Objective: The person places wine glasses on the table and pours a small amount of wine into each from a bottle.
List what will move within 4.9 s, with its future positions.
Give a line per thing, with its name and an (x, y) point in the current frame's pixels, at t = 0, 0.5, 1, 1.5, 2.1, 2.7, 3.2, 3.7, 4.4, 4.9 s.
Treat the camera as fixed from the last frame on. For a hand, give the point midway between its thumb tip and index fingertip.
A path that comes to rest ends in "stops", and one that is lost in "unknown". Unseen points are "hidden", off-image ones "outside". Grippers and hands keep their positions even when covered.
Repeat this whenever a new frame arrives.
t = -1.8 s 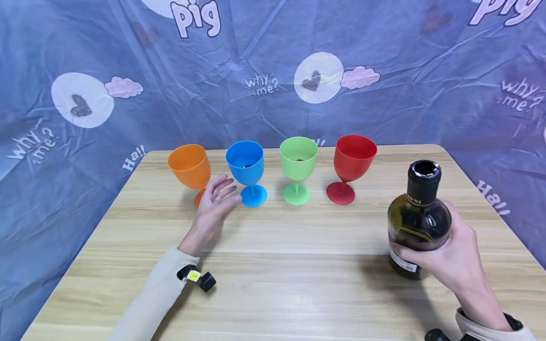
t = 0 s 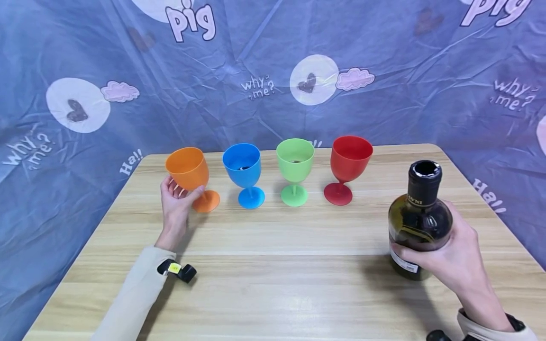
orange plastic goblet: (191, 176) (192, 176) (191, 177) (193, 178) (203, 188) (235, 210) (287, 217) (293, 221) stops
left hand: (191, 180) (195, 176) (197, 171) (198, 170) (209, 181) (243, 200) (295, 207) (302, 218) (292, 215) (300, 220)

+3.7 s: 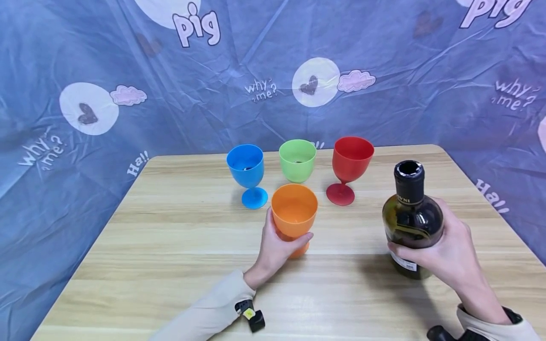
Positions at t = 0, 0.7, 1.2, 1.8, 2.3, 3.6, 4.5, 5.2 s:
orange plastic goblet: (294, 219) (294, 219) (294, 219) (301, 212) (310, 216) (316, 221) (329, 221) (329, 221)
dark green wine bottle: (412, 223) (414, 222) (416, 223) (409, 218) (414, 211) (430, 206) stops
left hand: (303, 216) (294, 213) (301, 219) (303, 213) (310, 221) (318, 226) (328, 226) (331, 229)
right hand: (409, 225) (412, 227) (413, 228) (408, 222) (412, 212) (413, 198) (417, 203) (419, 198)

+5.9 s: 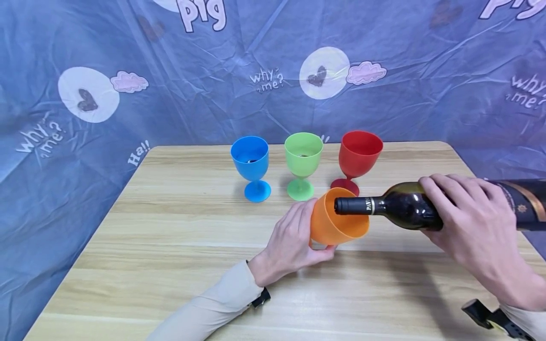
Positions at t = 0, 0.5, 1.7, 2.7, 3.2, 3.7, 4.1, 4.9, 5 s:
orange plastic goblet: (334, 218) (333, 219) (332, 220) (331, 220) (331, 221) (331, 223) (332, 222) (318, 219) (317, 218)
dark green wine bottle: (444, 206) (445, 201) (455, 196) (457, 194) (457, 193) (453, 201) (433, 210) (425, 209) (427, 208)
left hand: (336, 226) (336, 226) (336, 226) (335, 226) (335, 226) (336, 224) (336, 222) (324, 219) (323, 218)
right hand: (432, 196) (435, 191) (446, 185) (452, 181) (452, 181) (440, 193) (425, 209) stops

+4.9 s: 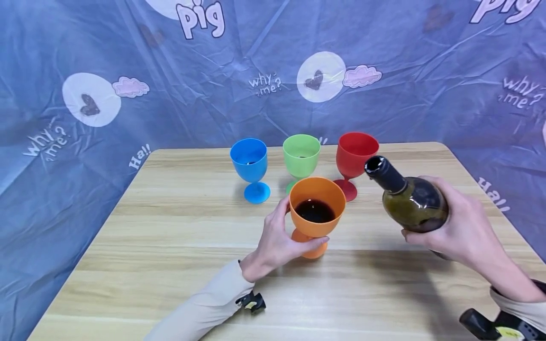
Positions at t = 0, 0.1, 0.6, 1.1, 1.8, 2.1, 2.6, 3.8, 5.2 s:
orange plastic goblet: (316, 218) (314, 217) (330, 221) (326, 221) (314, 215) (294, 205) (270, 201) (216, 184) (207, 170)
dark green wine bottle: (419, 207) (420, 206) (410, 209) (416, 210) (424, 210) (426, 208) (428, 207) (420, 198) (419, 182)
left hand: (321, 218) (320, 217) (334, 220) (327, 221) (316, 216) (298, 205) (275, 199) (220, 183) (209, 169)
right hand: (419, 211) (419, 211) (406, 211) (413, 212) (420, 212) (425, 209) (428, 209) (422, 201) (419, 185)

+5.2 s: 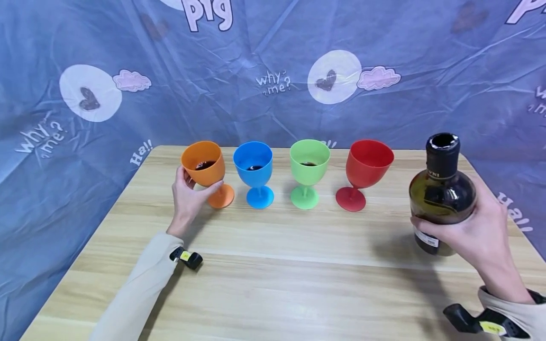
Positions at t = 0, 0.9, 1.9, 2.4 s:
dark green wine bottle: (440, 200) (449, 194) (440, 171) (437, 164)
left hand: (210, 171) (211, 175) (203, 203) (205, 203)
right hand: (441, 202) (447, 197) (439, 168) (439, 160)

